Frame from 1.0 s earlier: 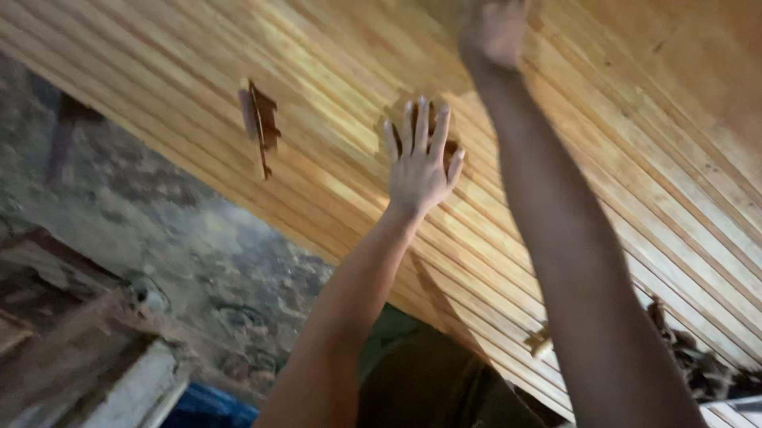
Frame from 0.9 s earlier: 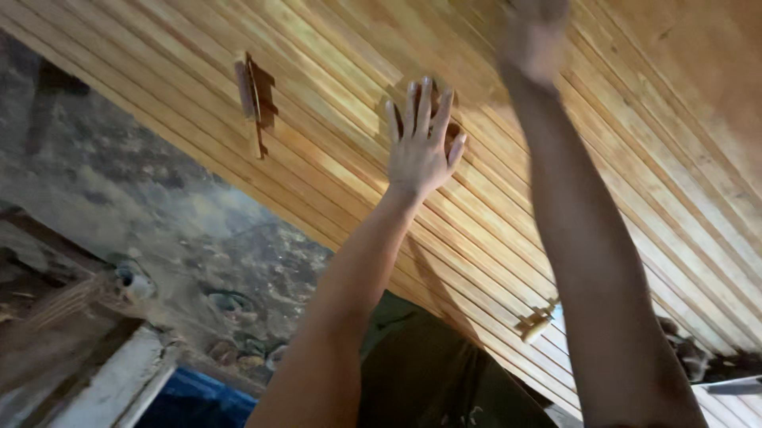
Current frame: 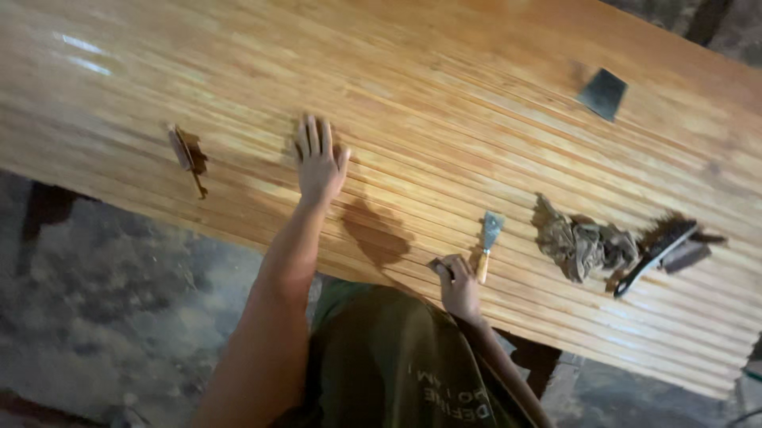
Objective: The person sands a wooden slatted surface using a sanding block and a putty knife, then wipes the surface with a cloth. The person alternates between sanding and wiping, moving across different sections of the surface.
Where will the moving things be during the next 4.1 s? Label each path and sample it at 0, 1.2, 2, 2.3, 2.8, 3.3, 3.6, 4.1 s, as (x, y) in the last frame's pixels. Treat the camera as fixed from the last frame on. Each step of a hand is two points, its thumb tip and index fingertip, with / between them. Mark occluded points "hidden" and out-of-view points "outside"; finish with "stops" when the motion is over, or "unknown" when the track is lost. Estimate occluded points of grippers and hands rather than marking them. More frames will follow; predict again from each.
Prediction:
crumpled gray-brown cloth: (583, 244) (580, 251) (531, 278) (427, 278) (255, 227) (414, 271) (415, 270) (279, 229)
small folded sandpaper block: (438, 265) (380, 256) (381, 272) (347, 271) (288, 265) (232, 259) (238, 267) hidden
left hand: (352, 146)/(325, 114) (388, 257)/(382, 260) (398, 277)/(398, 270) (356, 275)/(356, 271) (230, 274)/(226, 277) (246, 259)/(246, 255) (244, 260)/(246, 256) (184, 213)/(175, 202)
right hand: (444, 265)/(443, 265) (553, 244)/(584, 236) (515, 292)/(538, 288) (422, 290)/(439, 278) (243, 251)/(238, 226) (400, 285)/(410, 270) (402, 278)/(418, 272) (278, 254)/(279, 240)

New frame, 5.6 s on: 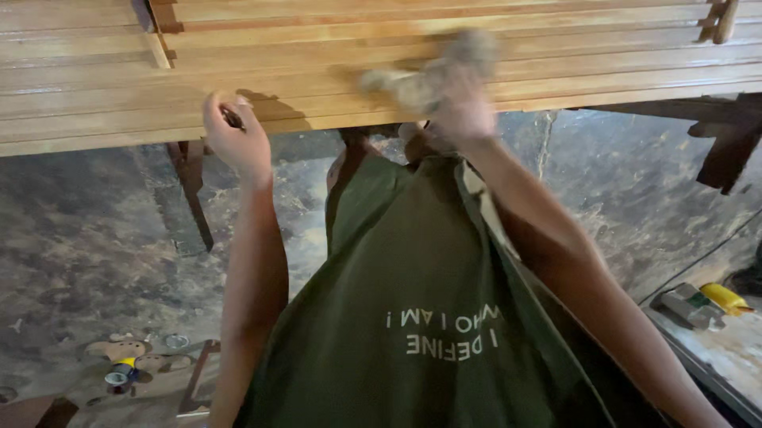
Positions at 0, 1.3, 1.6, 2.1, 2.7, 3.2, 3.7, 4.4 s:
crumpled gray-brown cloth: (438, 74) outside stops
small folded sandpaper block: (232, 117) (451, 85) (435, 71) (420, 53) (419, 51) (448, 50) (415, 54) (381, 50)
left hand: (238, 97)/(219, 90) (443, 87)/(433, 72) (417, 92)/(401, 80) (331, 113)/(313, 117) (341, 101)/(313, 110) (342, 99)/(311, 107) (340, 100)/(308, 110) (339, 96)/(304, 106)
right hand: (447, 113)/(442, 73) (456, 95)/(457, 81) (435, 76)/(444, 67) (415, 58)/(432, 47) (428, 57)/(436, 47) (450, 56)/(464, 40) (414, 59)/(424, 48) (383, 57)/(386, 43)

